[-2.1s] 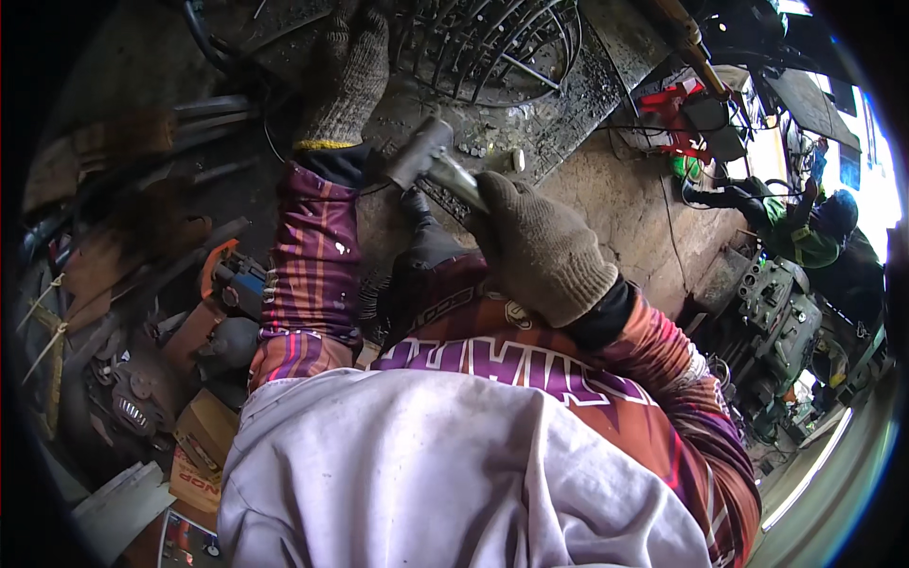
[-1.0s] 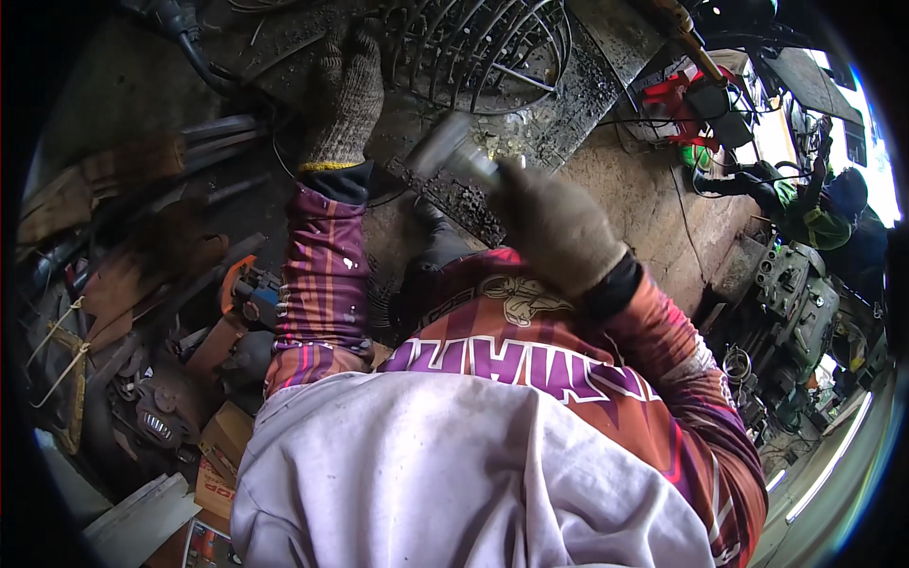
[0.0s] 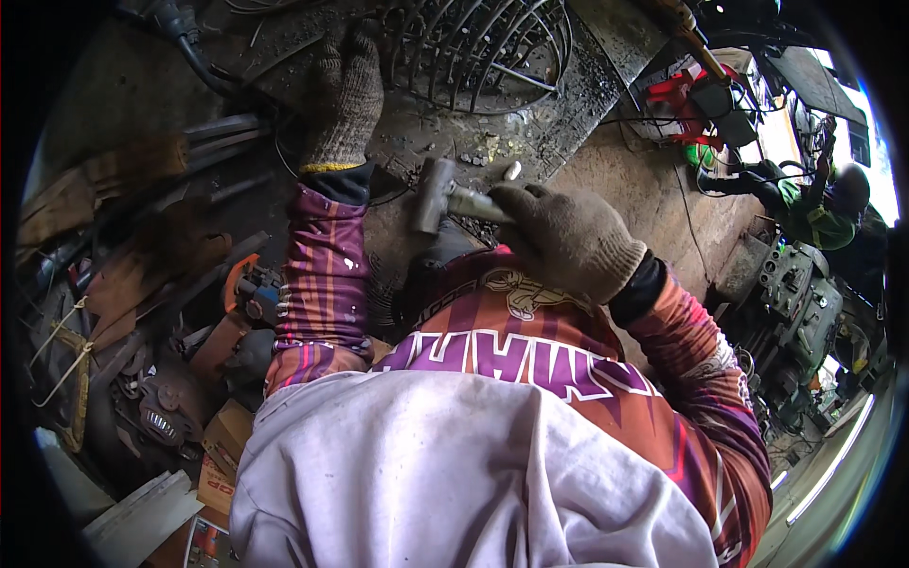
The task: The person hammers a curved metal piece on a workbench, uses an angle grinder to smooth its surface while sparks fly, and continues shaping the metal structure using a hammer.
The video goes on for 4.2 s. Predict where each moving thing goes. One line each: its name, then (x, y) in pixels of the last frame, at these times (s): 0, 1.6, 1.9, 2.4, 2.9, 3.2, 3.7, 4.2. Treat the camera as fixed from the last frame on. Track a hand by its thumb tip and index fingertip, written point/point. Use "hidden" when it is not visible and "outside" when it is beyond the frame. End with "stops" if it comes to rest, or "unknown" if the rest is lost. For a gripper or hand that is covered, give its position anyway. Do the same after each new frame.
steel hammer with metal handle: (477, 206) (611, 191) (608, 193) (604, 196) (601, 186) (604, 184) (618, 185) (541, 210)
curved metal rod cage: (476, 51) (477, 31) (477, 31) (477, 31) (477, 31) (477, 31) (477, 31) (480, 41)
left hand: (356, 69)/(354, 33) (465, 171)/(454, 158) (471, 155)/(479, 129) (464, 168)/(463, 150) (408, 154)/(393, 128) (404, 150)/(389, 121) (402, 146)/(384, 123) (376, 68)/(373, 45)
right hand: (512, 227)/(506, 196) (604, 218)/(596, 207) (604, 219)/(593, 211) (601, 223)/(595, 215) (598, 214)/(593, 212) (597, 216)/(596, 201) (602, 205)/(595, 185) (537, 231)/(525, 203)

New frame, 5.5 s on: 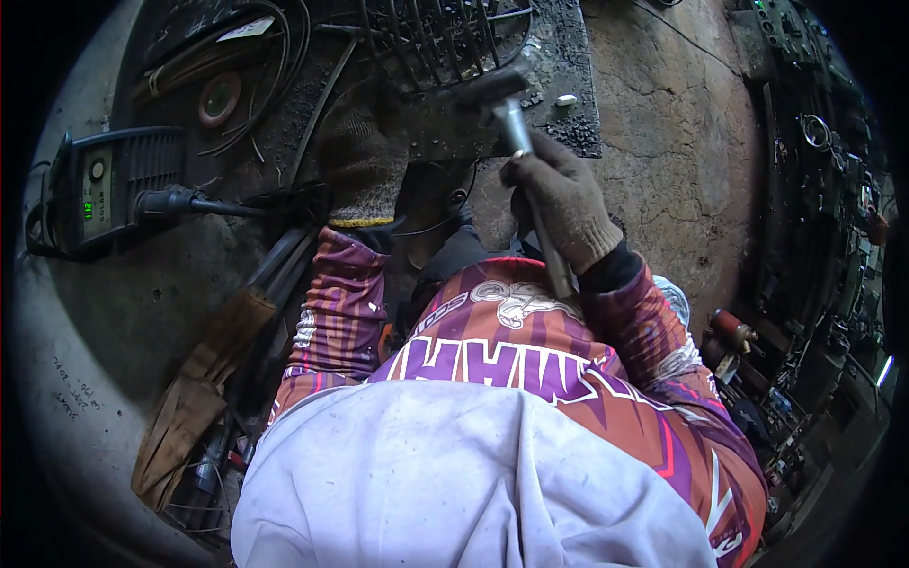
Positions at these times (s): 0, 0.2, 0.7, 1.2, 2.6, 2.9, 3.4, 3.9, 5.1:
steel hammer with metal handle: (520, 145) (555, 134) (579, 132) (577, 123) (580, 137) (630, 143) (636, 168) (655, 128) (283, 143)
curved metal rod cage: (443, 31) (444, 32) (448, 35) (448, 31) (443, 30) (449, 22) (418, 12) (404, 9) (406, 24)
left hand: (396, 94)/(383, 92) (395, 87)/(388, 88) (404, 97)/(387, 89) (406, 104)/(386, 89) (396, 103)/(382, 89) (407, 89)/(392, 80) (440, 97)/(416, 101) (424, 93)/(400, 106) (344, 174)/(334, 184)
right hand: (517, 160)/(505, 138) (547, 150)/(536, 130) (570, 147)/(557, 131) (569, 140)/(556, 122) (579, 157)/(562, 134) (624, 154)/(609, 140) (630, 175)/(621, 170) (647, 137)/(639, 139) (609, 76)/(586, 64)

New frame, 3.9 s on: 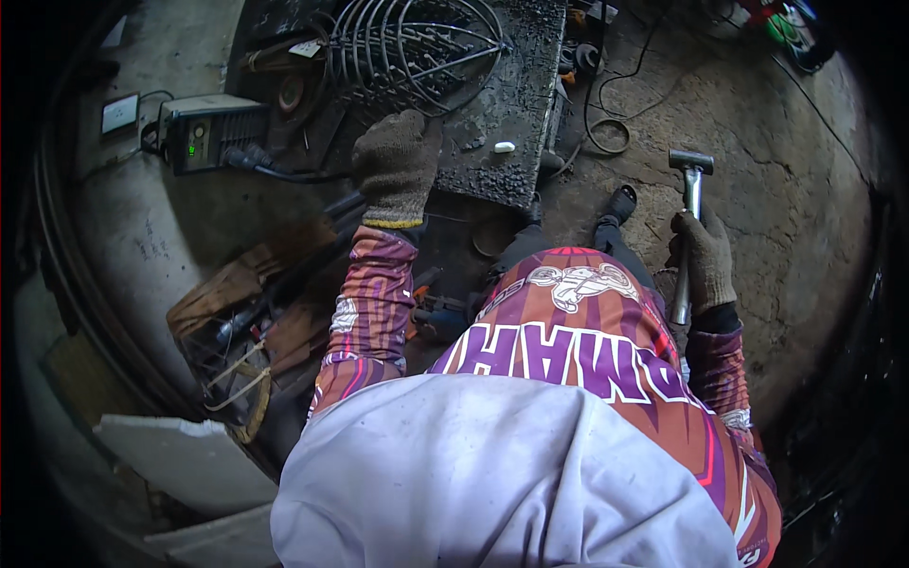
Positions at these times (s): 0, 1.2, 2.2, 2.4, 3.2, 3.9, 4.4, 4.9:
steel hammer with metal handle: (692, 206) (316, 153) (357, 154) stops
orange angle grinder: hidden outside outside outside hidden (555, 26) (538, 180) (527, 185)
curved metal rod cage: (412, 51) (420, 71) stops
left hand: (441, 122)/(418, 131) (365, 177)/(364, 180) (417, 249)/(390, 255) (475, 291)/(455, 294) (526, 49)/(520, 45) (679, 48)/(603, 21) (610, 220)/(606, 173) (590, 241)/(597, 196)
right hand: (681, 213)/(678, 212) (623, 135)/(618, 114) outside outside (732, 22)/(707, 6) (715, 159)/(723, 110) (653, 309)/(666, 261) (616, 331)/(648, 268)

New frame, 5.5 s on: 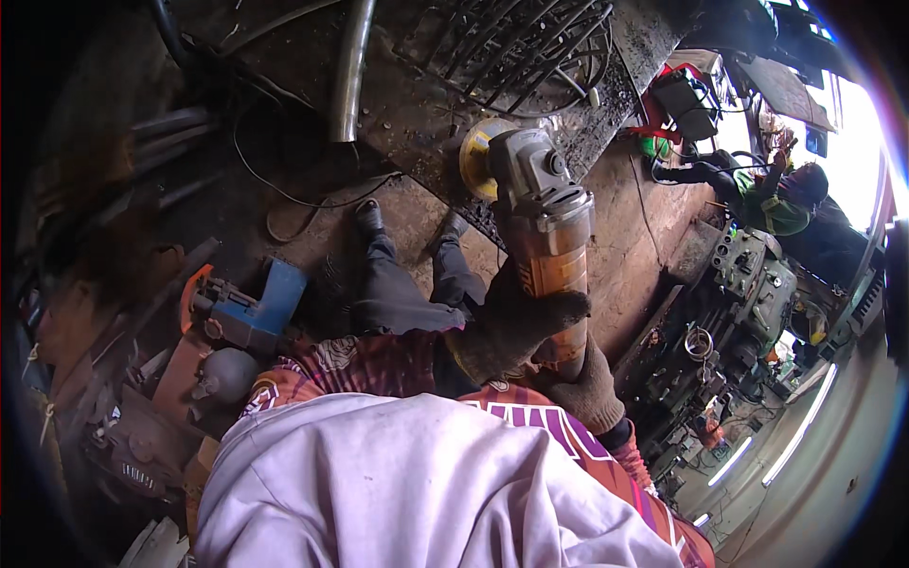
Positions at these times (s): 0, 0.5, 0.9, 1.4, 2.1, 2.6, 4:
orange angle grinder: (545, 239) (543, 230) (536, 219) (537, 210) stops
left hand: (582, 303)/(569, 262) (582, 299)/(574, 261) (579, 308)/(565, 273) (583, 298)/(570, 258) (582, 301)/(568, 264) (583, 306)/(568, 258) (580, 282)/(562, 238)

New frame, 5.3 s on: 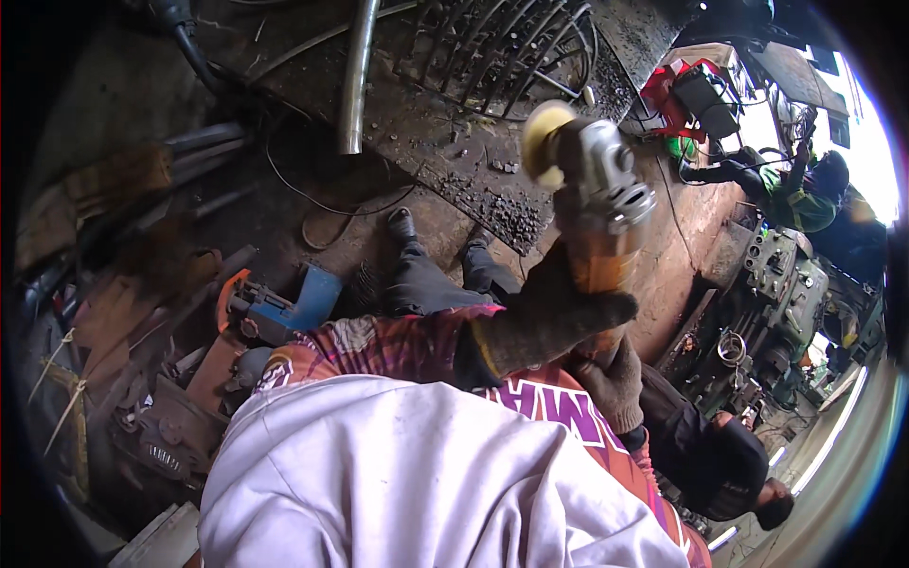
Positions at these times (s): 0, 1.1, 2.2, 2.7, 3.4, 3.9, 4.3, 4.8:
steel hammer with metal handle: (358, 68) (358, 68) (321, 46) (566, 117) (530, 206) (534, 203) (546, 211) (567, 223)
orange angle grinder: (601, 220) (713, 72) (709, 127) stops
curved metal rod cage: (500, 50) (500, 50) (500, 50) (500, 50) (502, 85) (523, 86) stops
left hand: (629, 309)/(610, 238) (663, 210)/(658, 176) (332, 102)/(319, 115) (526, 208)/(516, 163) (424, 29)/(418, 6) (450, 55)/(441, 27) (452, 68)/(433, 50) (431, 68)/(418, 51)
right hand: (569, 364)/(591, 324) (665, 137)/(660, 127) (720, 104)/(739, 93) (619, 154)/(618, 77) (528, 217)/(504, 198) (528, 211)/(511, 202) (544, 217)/(526, 202) (561, 227)/(543, 215)

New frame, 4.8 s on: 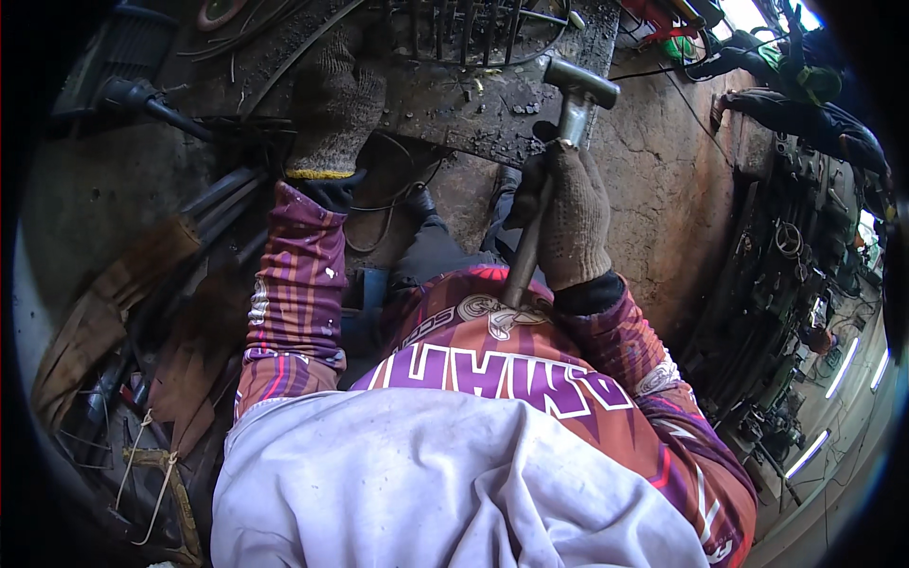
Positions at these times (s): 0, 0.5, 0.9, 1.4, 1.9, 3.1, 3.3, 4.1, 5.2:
steel hammer with metal handle: (568, 139) (538, 137) (541, 138) (536, 141) (601, 126) (531, 92) (521, 127) (562, 158) (639, 59)
curved metal rod cage: (472, 26) (468, 22) (473, 22) (476, 22) (472, 19) (462, 18) (442, 17) outside outside
left hand: (377, 49)/(359, 41) (373, 47)/(358, 40) (381, 54)/(375, 23) (383, 46)/(369, 43) (409, 25)/(375, 47) (370, 32)/(354, 38) (356, 46)/(337, 43) (410, 70)/(359, 5) (558, 193)/(553, 145)
right hand: (562, 145)/(541, 140) (534, 147)/(515, 143) (536, 145)/(520, 146) (530, 146)/(509, 141) (596, 149)/(600, 103) (547, 122)/(544, 93) (542, 151)/(538, 118) (555, 187)/(553, 174) (595, 74)/(569, 50)

